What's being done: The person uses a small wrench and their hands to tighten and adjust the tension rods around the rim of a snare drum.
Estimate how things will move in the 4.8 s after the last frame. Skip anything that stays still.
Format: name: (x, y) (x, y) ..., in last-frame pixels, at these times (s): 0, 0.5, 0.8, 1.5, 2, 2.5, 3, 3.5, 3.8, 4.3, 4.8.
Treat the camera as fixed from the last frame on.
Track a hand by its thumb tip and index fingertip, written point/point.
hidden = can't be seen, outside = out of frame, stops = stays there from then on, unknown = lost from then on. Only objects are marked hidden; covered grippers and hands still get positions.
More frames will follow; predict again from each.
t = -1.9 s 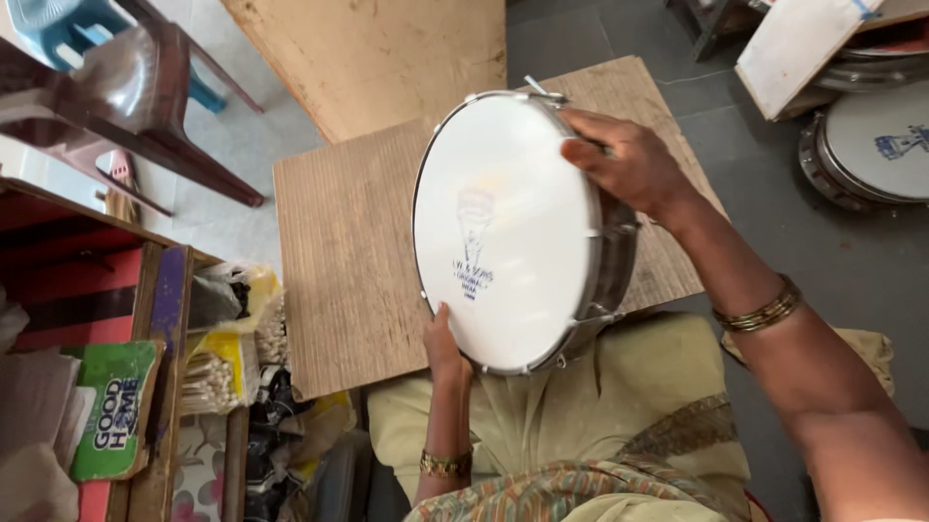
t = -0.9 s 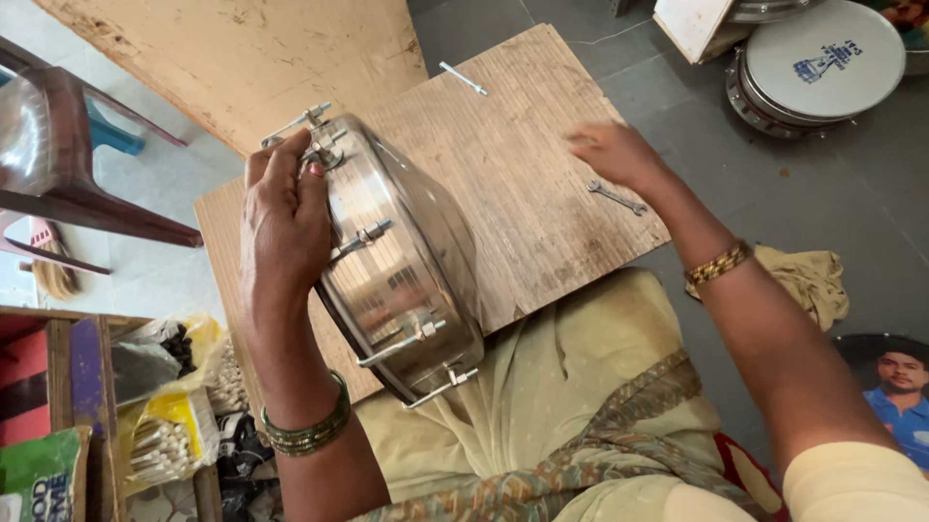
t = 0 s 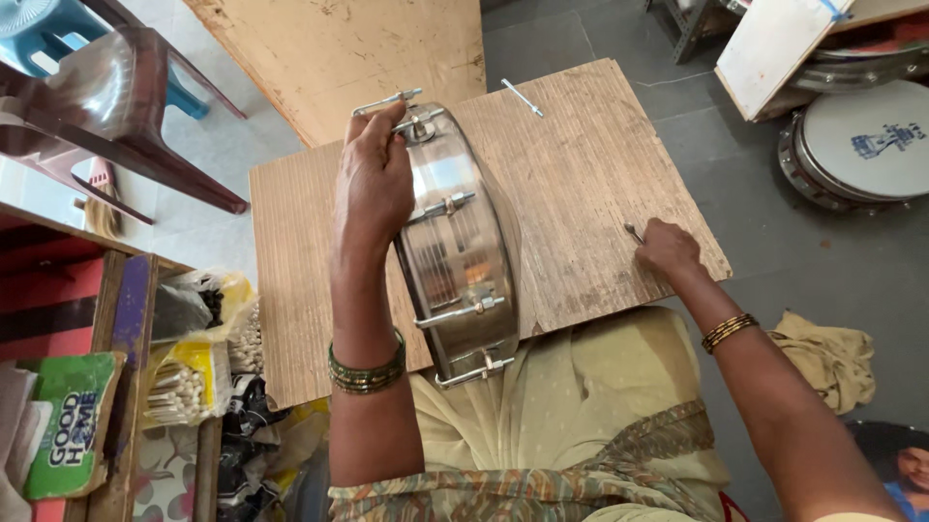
small open-ended wrench: (643, 241) (597, 202) (546, 254) (437, 294) (516, 366) (425, 291) (491, 354) (430, 292) (426, 280) (500, 341) (419, 284)
hooked metal tension rod: (440, 207) (433, 205) (438, 203) (452, 206) (456, 201) (443, 205) (451, 199) (449, 200) (444, 205) (443, 189) (436, 202)
right hand: (644, 249)/(651, 239) (602, 179)/(598, 172) (572, 211)/(574, 172) (480, 248)/(477, 242) (543, 407)/(550, 409) (466, 219)/(458, 216) (508, 399)/(506, 413) (477, 220)/(469, 209) (470, 237)/(462, 230) (538, 326)/(539, 316) (461, 231)/(454, 222)

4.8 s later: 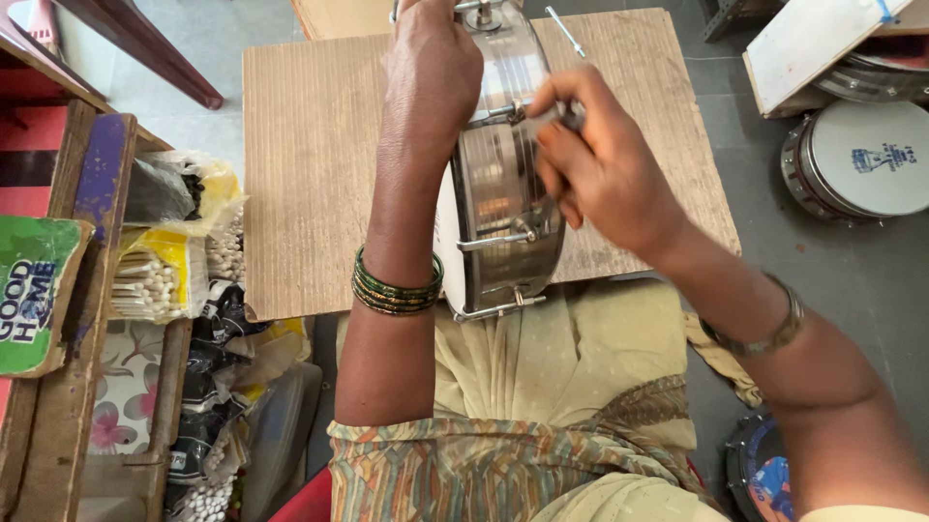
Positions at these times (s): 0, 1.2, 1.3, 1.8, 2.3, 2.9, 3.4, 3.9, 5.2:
small open-ended wrench: (559, 167) (555, 287) (560, 297) (565, 162) (560, 318) (663, 38) (544, 39) (607, 184) (579, 48)
hooked metal tension rod: (496, 115) (506, 118) (507, 116) (495, 112) (506, 108) (507, 119) (508, 137) (500, 130) (502, 153)
hooked metal tension rod: (501, 241) (505, 243) (505, 243) (497, 231) (506, 226) (510, 240) (504, 256) (498, 250) (497, 269)
left hand: (445, 26)/outside (447, 35)/(464, 5) (448, 33)/(463, 3) (444, 25)/outside (449, 24)/outside (448, 46)/(459, 9) (454, 48)/(471, 10) (444, 46)/(465, 8) (452, 70)/(477, 19)
right hand: (547, 140)/(539, 129) (535, 321)/(545, 332) (552, 340)/(561, 349) (553, 119)/(538, 111) (548, 330)/(550, 326) outside outside (592, 188)/(613, 174) outside

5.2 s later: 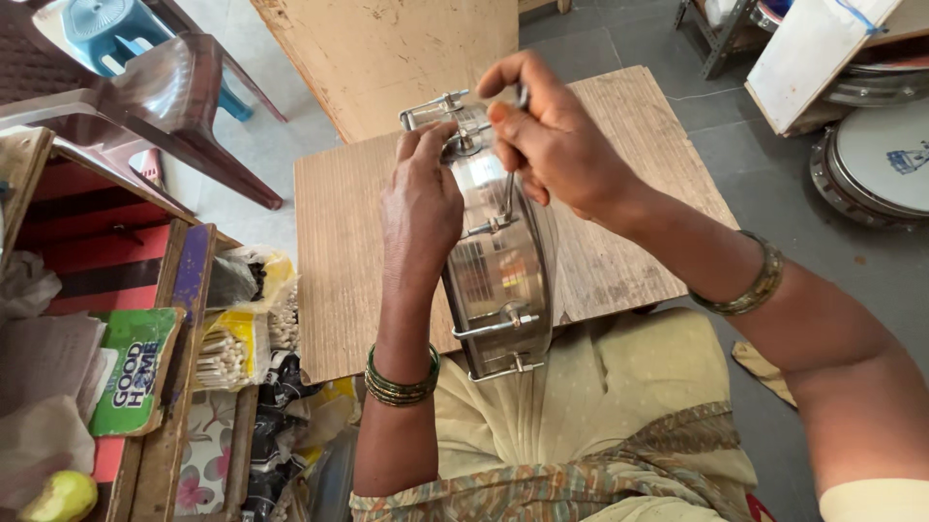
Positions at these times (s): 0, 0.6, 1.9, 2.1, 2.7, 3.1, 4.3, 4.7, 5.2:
small open-ended wrench: (515, 152) (522, 287) (575, 195) (580, 215) (597, 277) stops
hooked metal tension rod: (488, 226) (484, 218) (491, 212) (498, 208) (494, 198) (498, 206) (487, 197) (495, 189) (491, 190)
hooked metal tension rod: (495, 328) (485, 319) (505, 313) (512, 311) (514, 296) (514, 305) (495, 298) (499, 294) (502, 288)
left hand: (436, 166)/(452, 124) (431, 157)/(445, 122) (436, 153)/(439, 124) (434, 155)/(440, 121) (443, 151)/(442, 115) (446, 151)/(447, 117) (435, 139)/(434, 110) (445, 129)/(443, 106) (441, 122)/(440, 100)
right hand: (492, 106)/(482, 98) (516, 314)/(517, 314) (585, 195)/(581, 182) (591, 245)/(577, 227) (550, 187)/(537, 172) (523, 202)/(522, 184) (516, 262)/(506, 194) (517, 260)/(517, 189) (530, 208)/(509, 170)

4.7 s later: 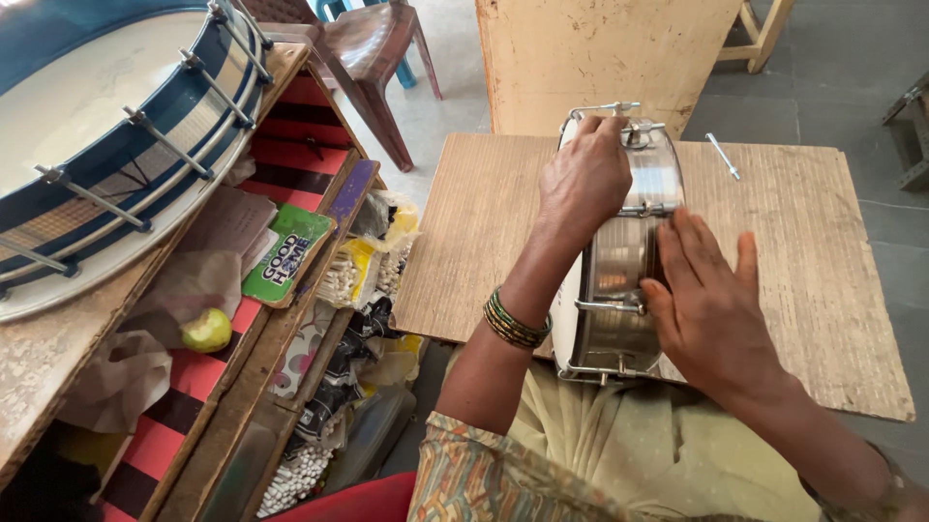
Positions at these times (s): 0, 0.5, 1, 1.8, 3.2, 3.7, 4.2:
hooked metal tension rod: (642, 210) (641, 209) (629, 207) (616, 204) stops
left hand: (617, 144)/(621, 123) (620, 136)/(625, 117) (608, 200)/(603, 183) (586, 200)/(581, 186) stops
right hand: (649, 276)/(673, 214) (678, 235)/(672, 194) (666, 216)/(660, 204) (662, 207)/(663, 195) (663, 212)/(658, 188) (662, 212)/(659, 195) (660, 217)/(656, 198)

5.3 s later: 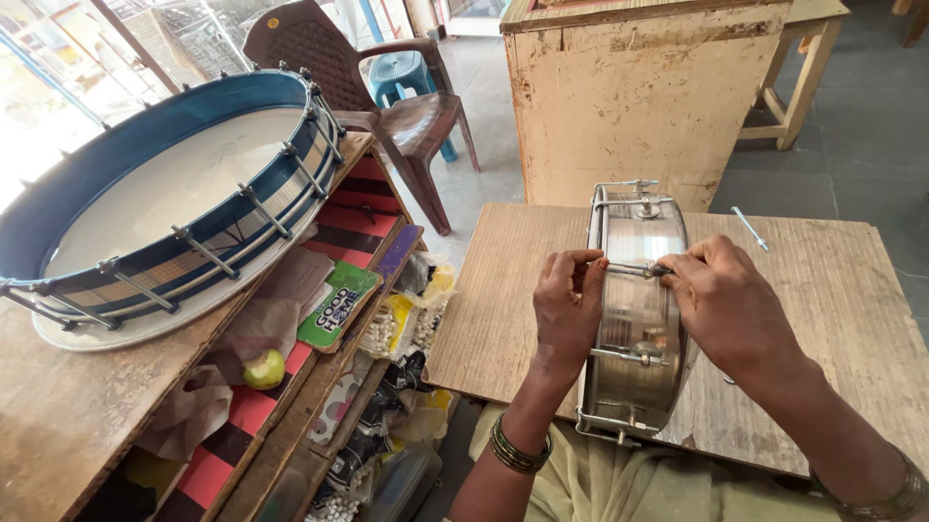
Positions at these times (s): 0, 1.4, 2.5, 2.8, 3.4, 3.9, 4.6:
hooked metal tension rod: (629, 270) (624, 268) (613, 270) (607, 263) (609, 260) (731, 309) (777, 370)
hooked metal tension rod: (627, 357) (626, 356) (608, 351) stops
left hand: (604, 260)/(598, 256) (599, 262)/(591, 260) (583, 251)/(572, 261) (569, 245)/(563, 257) (617, 340)/(590, 308) (634, 364)/(629, 356) (634, 368)/(631, 348)
right hand: (672, 280)/(665, 260) (665, 282)/(655, 255) (657, 274)/(654, 257) (637, 263)/(631, 239) (603, 265)/(610, 251) (732, 320)/(738, 313) (779, 368)/(782, 345)

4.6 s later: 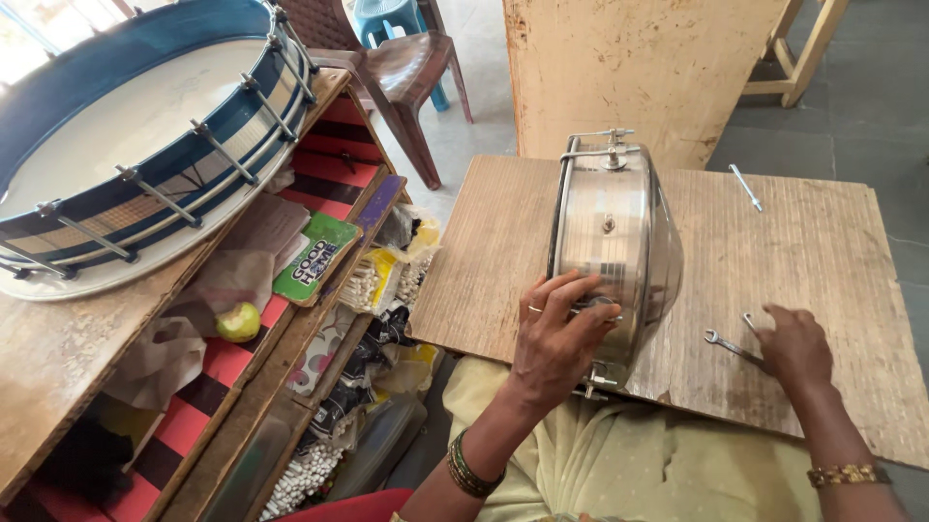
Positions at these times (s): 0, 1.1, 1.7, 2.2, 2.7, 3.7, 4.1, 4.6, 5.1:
steel snare drum with white head: (613, 258) (611, 260) (621, 265) (619, 266) (613, 268) (590, 264) stops
hooked metal tension rod: (592, 306) (579, 311) (583, 313) (581, 316) (592, 313) (647, 316) (594, 338) (639, 288) (760, 328)
left hand: (612, 326)/(610, 305) (555, 313)/(548, 302) (562, 319)/(552, 316) (559, 320)/(546, 318) (565, 326)/(549, 312) (556, 327)/(556, 314) (556, 335)/(565, 317) (544, 335)/(547, 316) (584, 384)/(554, 364)
right hand: (757, 326)/(762, 305) (615, 325)/(616, 304) (616, 332)/(618, 305) (618, 334)/(619, 309) (625, 335)/(632, 318) (668, 335)/(677, 323) (596, 374)/(596, 354) (640, 302)/(635, 287) (756, 325)/(754, 316)

